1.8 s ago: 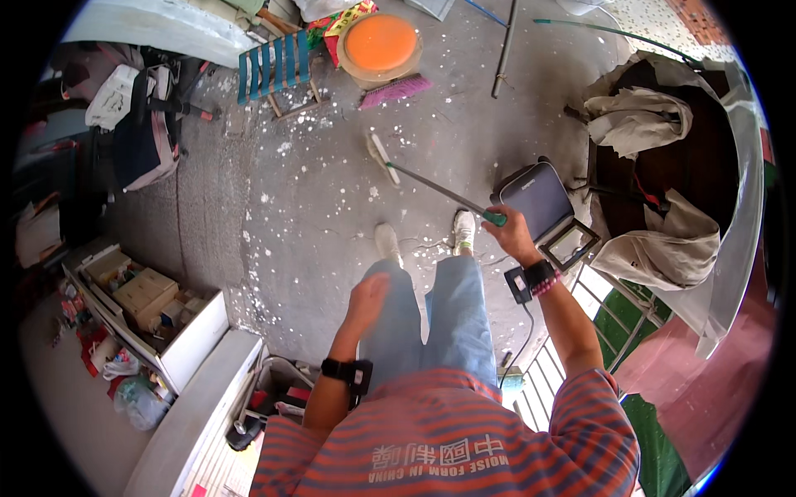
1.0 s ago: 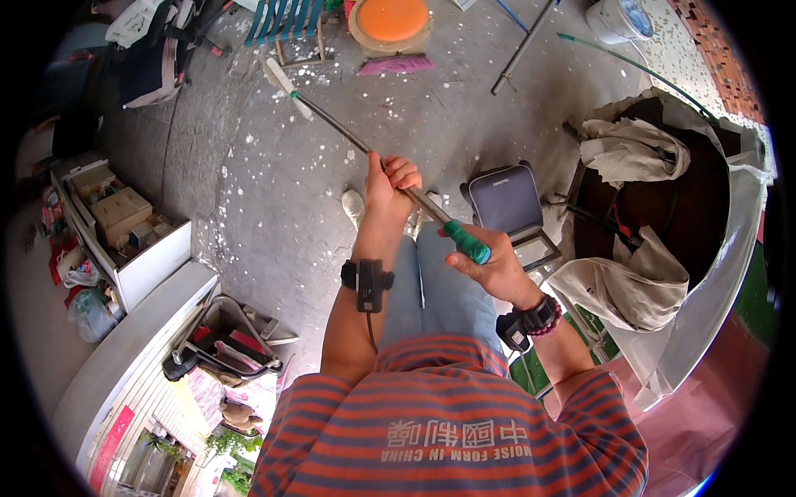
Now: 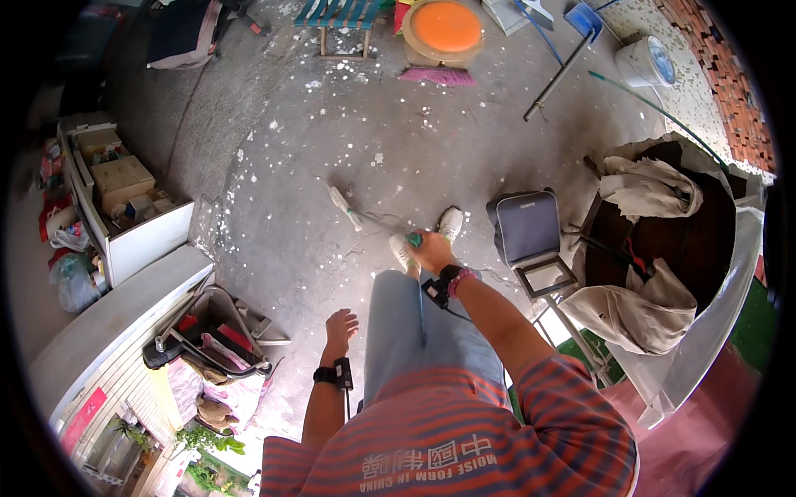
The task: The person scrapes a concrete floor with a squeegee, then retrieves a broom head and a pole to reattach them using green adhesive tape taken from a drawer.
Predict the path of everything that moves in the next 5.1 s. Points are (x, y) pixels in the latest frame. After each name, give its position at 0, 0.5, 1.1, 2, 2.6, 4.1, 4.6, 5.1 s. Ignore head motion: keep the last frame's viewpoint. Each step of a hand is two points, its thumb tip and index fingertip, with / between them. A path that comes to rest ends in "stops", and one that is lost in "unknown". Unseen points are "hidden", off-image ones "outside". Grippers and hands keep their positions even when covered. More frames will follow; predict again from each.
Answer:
white broom with metal handle and green grip: (373, 221) (509, 173) (484, 180) (482, 191) (443, 293) (483, 352) (498, 347) (517, 344)
small wooden chair with dark cushion: (531, 239) (531, 239) (531, 239) (531, 239) (531, 239) (531, 239) (537, 235) (529, 206)
left hand: (344, 309)/(349, 309) (366, 305)/(371, 304) (362, 282)/(367, 282) (350, 139)/(350, 145) (438, 186)/(433, 190) (528, 266)/(522, 250) (530, 267)/(528, 267) (529, 199)/(527, 200)
right hand: (407, 244)/(414, 239) (552, 198)/(557, 197) (524, 191)/(531, 191) (449, 218)/(457, 222) (411, 323)/(413, 316) (454, 361)/(453, 361) (471, 351)/(471, 352) (495, 351)/(495, 352)

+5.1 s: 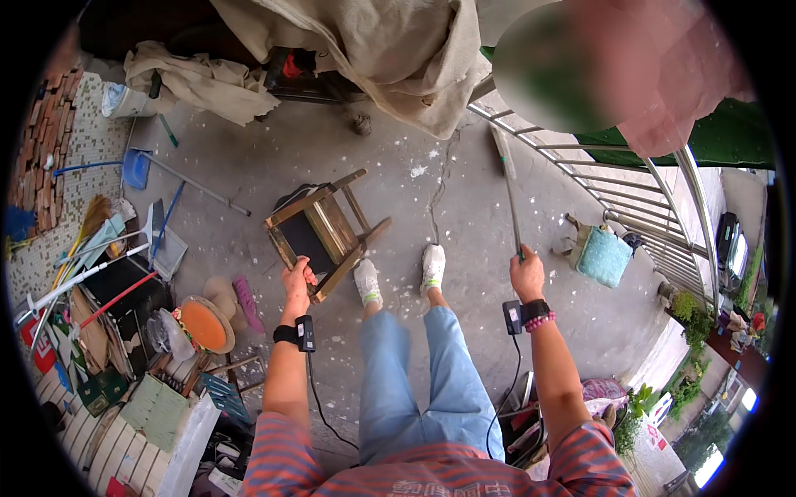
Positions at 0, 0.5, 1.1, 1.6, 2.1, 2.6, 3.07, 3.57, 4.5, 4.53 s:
white broom with metal handle and green grip: (512, 205) (440, 207) (466, 244) (489, 260) (569, 251) (556, 277) (477, 306) (447, 308) (285, 324) (282, 325)
small wooden chair with dark cushion: (320, 234) (287, 290) (285, 279) (340, 223) (410, 180) (435, 160) stops
left hand: (305, 257)/(306, 260) (274, 312)/(275, 315) (270, 301)/(271, 305) (332, 238)/(331, 242) (423, 145)/(425, 155) (467, 111)/(454, 111) (345, 295)/(342, 290) (306, 395)/(311, 393) (278, 414)/(283, 411) (276, 413)/(282, 410)
right hand: (517, 254)/(521, 245) (472, 279)/(477, 266) (492, 320)/(497, 305) (512, 331)/(515, 315) (565, 303)/(570, 292) (552, 347)/(557, 336) (480, 376)/(487, 362) (433, 357)/(442, 345) (314, 363)/(321, 349) (314, 367)/(320, 353)

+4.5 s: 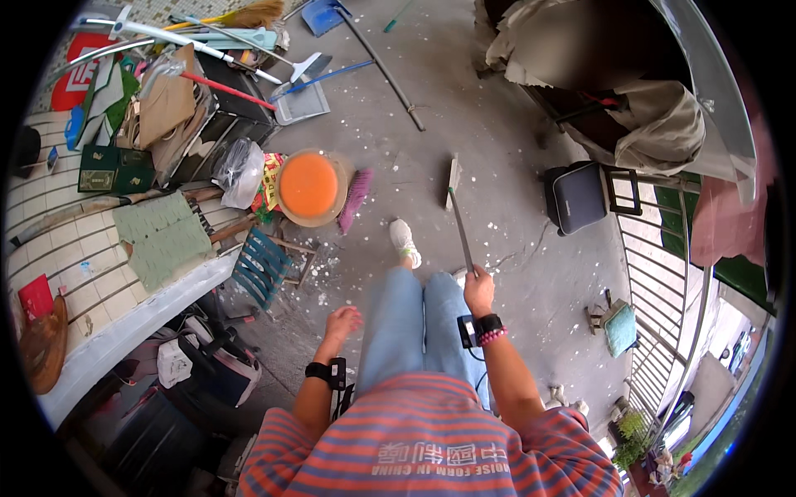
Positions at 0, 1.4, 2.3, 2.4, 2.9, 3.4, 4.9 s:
white broom with metal handle and green grip: (460, 225) (476, 162) (418, 38) (423, 35) (429, 50) (440, 76) outside
blue pole: (326, 77) (326, 77) (326, 77) (326, 77) (326, 77) (326, 77) (277, 112)
left hand: (351, 309)/(357, 309) (379, 262)/(383, 263) (299, 97)/(304, 104) (296, 96)/(301, 103) (309, 99)/(307, 100) (315, 98)/(315, 97) (292, 145)/(303, 156)
right hand: (468, 274)/(473, 266) (528, 193)/(523, 192) (491, 71)/(492, 74) (494, 65)/(495, 67) (504, 60)/(502, 63) (497, 51)/(499, 54) outside

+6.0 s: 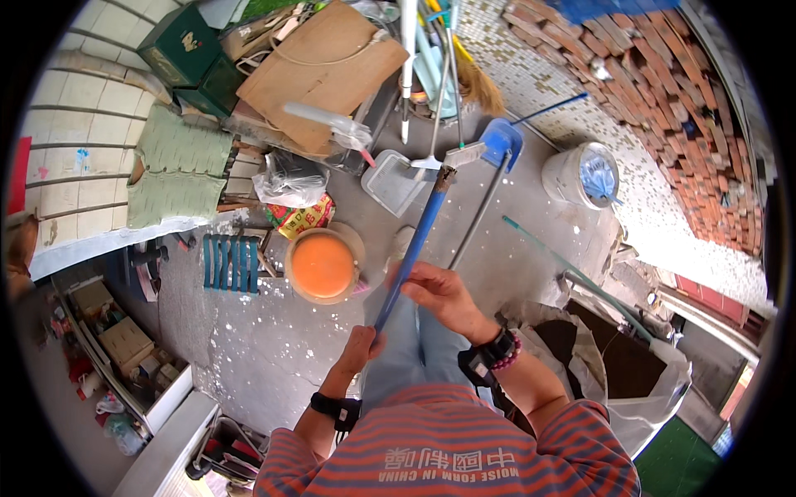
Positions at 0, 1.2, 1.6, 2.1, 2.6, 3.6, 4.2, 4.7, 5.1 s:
blue pole: (412, 255) (374, 327) (438, 329) (487, 278) (477, 257) (463, 253) (465, 259) (439, 299) (403, 357)
pink broom head: (356, 286) (356, 286) (356, 286) (356, 286) (354, 286) (364, 305) (382, 299) (354, 309) (265, 354)
left hand: (371, 325)/(368, 352) (343, 366)/(345, 369) (396, 359)/(395, 358) (329, 306)/(322, 300) (326, 281)/(320, 273) (356, 321)/(349, 313) (366, 317)/(362, 308) (351, 323)/(342, 312) (283, 354)/(265, 349)
right hand: (407, 285)/(395, 269) (454, 335)/(452, 332) (425, 338)/(420, 339) (476, 283)/(477, 282) (474, 272)/(473, 264) (450, 263)/(452, 252) (475, 287)/(479, 284) (453, 333)/(454, 330) (454, 399)/(457, 391)

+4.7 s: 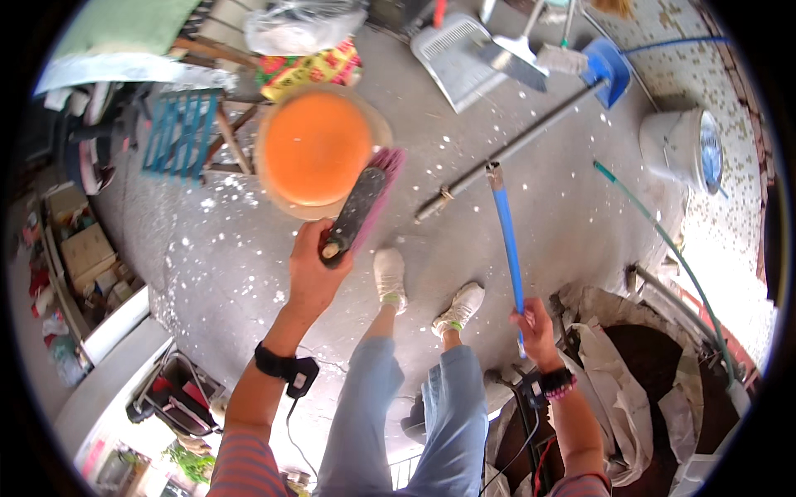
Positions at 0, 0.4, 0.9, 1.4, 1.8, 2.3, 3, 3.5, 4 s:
blue pole: (510, 248) (468, 373) (254, 495) hidden hidden hidden hidden hidden hidden
left hand: (345, 250)/(332, 223) (93, 282)/(33, 245) unknown
right hand: (518, 314)/(521, 308) (557, 489)/(565, 468) unknown

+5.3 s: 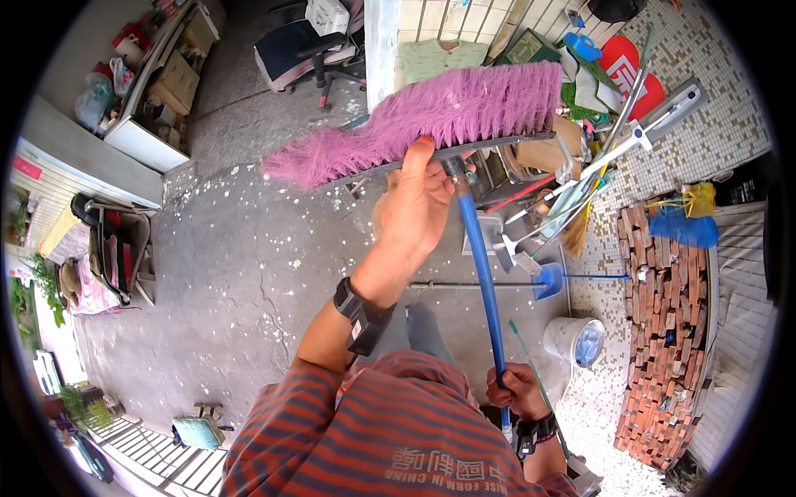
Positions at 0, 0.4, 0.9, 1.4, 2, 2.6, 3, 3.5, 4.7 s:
blue pole: (488, 292) (496, 274) (490, 290) (484, 257) (463, 250) (429, 274) (409, 283) (351, 289) (279, 229)
pink broom head: (420, 127) (417, 133) (414, 131) (399, 124) (379, 130) (299, 165) (308, 165) (251, 210) (191, 211)
left hand: (418, 139)/(448, 144) (437, 142)/(441, 143) (430, 135)/(449, 140) (417, 127)/(441, 133) (393, 155)/(422, 154) (376, 206)/(380, 204) (354, 216)/(357, 216) (299, 238)/(303, 235) (215, 262)/(225, 260)
right hand: (508, 371)/(492, 382) (512, 347)/(504, 349) (513, 349)/(497, 361) (508, 336)/(501, 335) (489, 322)/(485, 320) (496, 360)/(496, 356) (495, 362)/(480, 366) (435, 350)/(427, 351) (346, 263)/(348, 256)

